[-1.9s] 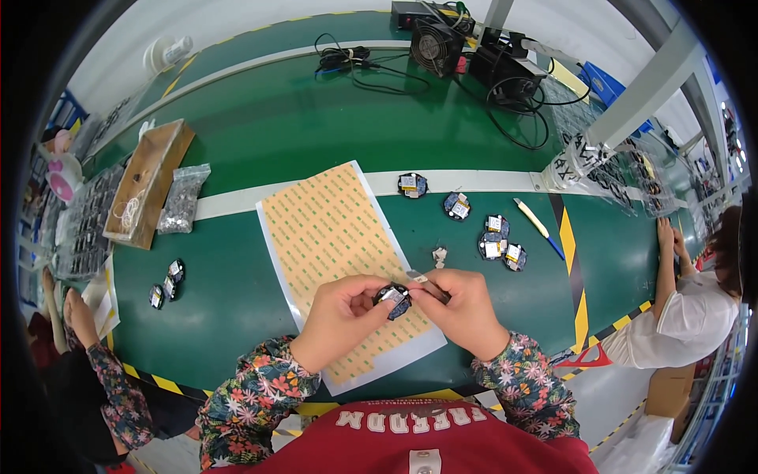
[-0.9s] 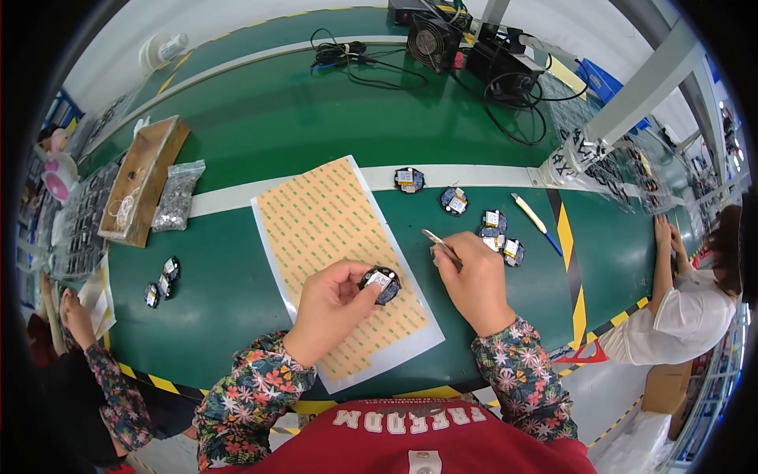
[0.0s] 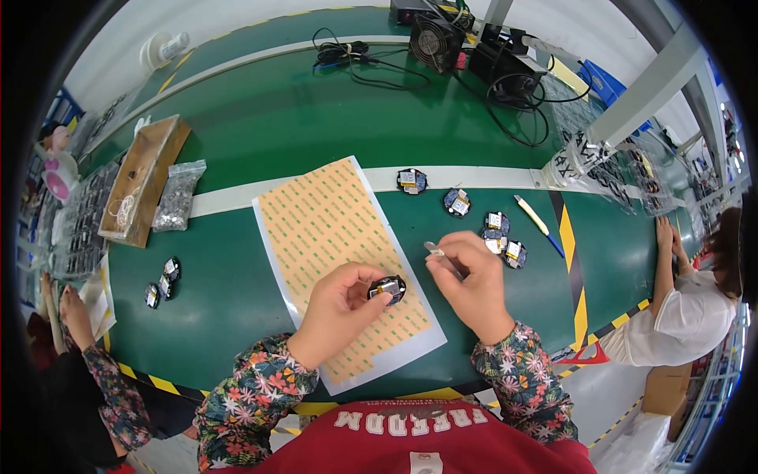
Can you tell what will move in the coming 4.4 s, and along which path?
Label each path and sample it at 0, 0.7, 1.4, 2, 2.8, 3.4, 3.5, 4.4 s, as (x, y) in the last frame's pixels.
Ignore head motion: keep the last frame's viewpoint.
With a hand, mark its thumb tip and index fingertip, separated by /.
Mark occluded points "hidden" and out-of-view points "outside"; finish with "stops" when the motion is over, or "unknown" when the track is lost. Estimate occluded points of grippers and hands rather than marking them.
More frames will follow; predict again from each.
round black circuit module with silver battery: (387, 290) (384, 301) (387, 301) (386, 298) (382, 286) (385, 276) stops
metal tweezers: (445, 261) (420, 292) (409, 294) (424, 276) (457, 256) (442, 266) (443, 262) (435, 293)
left hand: (392, 298)/(390, 281) (393, 306)/(397, 291) (394, 308)/(390, 299) (393, 302)/(386, 293) (386, 291)/(387, 275) (384, 291)/(389, 261) (381, 289)/(390, 266) (375, 271)/(388, 270)
right hand: (440, 263)/(443, 257) (410, 293)/(412, 283) (419, 294)/(416, 285) (415, 288)/(415, 279) (447, 260)/(443, 257) (464, 266)/(452, 249) (462, 264)/(451, 248) (425, 292)/(424, 283)

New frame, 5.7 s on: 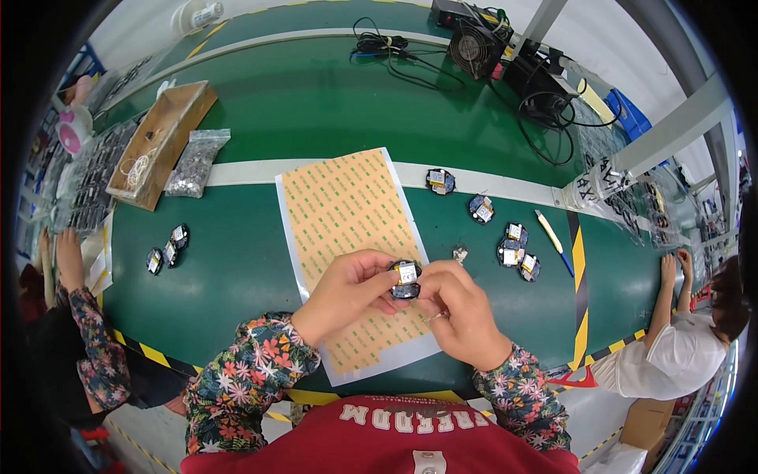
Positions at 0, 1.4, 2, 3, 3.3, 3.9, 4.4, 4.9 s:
round black circuit module with silver battery: (405, 280) (411, 281) (407, 285) (412, 301) (413, 292) (411, 283) stops
metal tweezers: (439, 315) (429, 296) (430, 302) (449, 349) (441, 357) (437, 359) (495, 288) (484, 280)
left hand: (403, 274)/(410, 273) (406, 301)/(411, 275) (402, 299)/(413, 274) (411, 294)/(413, 296) (414, 290)/(410, 291) (413, 282)/(417, 277) (407, 293)/(418, 279) (407, 294)/(419, 279)
right hand: (436, 303)/(436, 295) (430, 294)/(439, 277) (426, 297)/(437, 291) (445, 350)/(441, 354) (427, 364)/(423, 351) (421, 365)/(415, 347) (486, 287)/(483, 270) (476, 279)/(472, 268)

